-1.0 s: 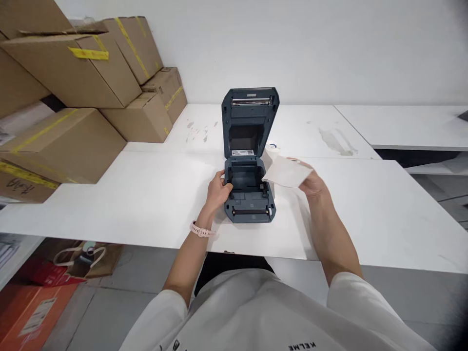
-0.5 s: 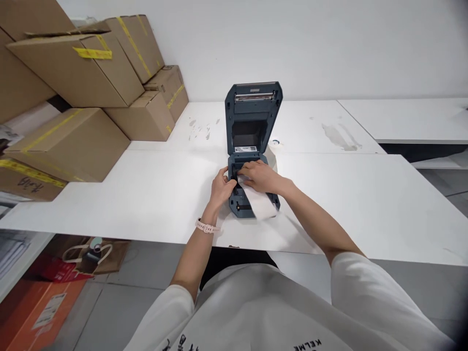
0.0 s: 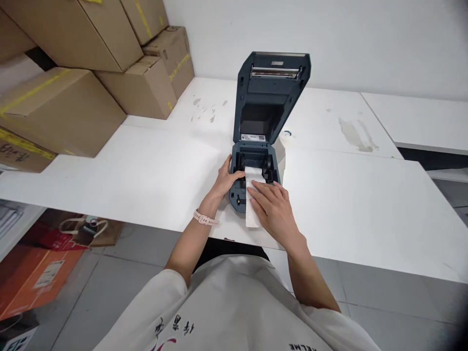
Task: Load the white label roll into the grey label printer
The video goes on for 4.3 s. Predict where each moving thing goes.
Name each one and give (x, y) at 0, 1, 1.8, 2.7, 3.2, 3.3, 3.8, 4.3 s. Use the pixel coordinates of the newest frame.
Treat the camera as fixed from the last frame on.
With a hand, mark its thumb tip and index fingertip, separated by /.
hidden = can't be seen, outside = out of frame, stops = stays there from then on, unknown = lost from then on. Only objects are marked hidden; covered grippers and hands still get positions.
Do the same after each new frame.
white label roll: (254, 182) (254, 181) (255, 184) hidden hidden hidden hidden (257, 198)
grey label printer with hinged lid: (259, 139) (259, 139) (259, 139) (258, 177) (257, 181) (258, 184) (258, 180) (262, 172)
left hand: (244, 172)/(236, 152) (246, 170)/(237, 152) (253, 210)/(225, 180) (249, 187)/(222, 170) (245, 203)/(225, 188) (245, 216)/(236, 212) (263, 228)/(255, 237) (221, 167)/(223, 170)
right hand: (252, 199)/(247, 189) (253, 201)/(249, 197) (312, 127)/(314, 107) (275, 199)/(263, 182) (275, 200)/(265, 185) (276, 200)/(266, 185) (262, 197)/(258, 188) (286, 181)/(308, 136)

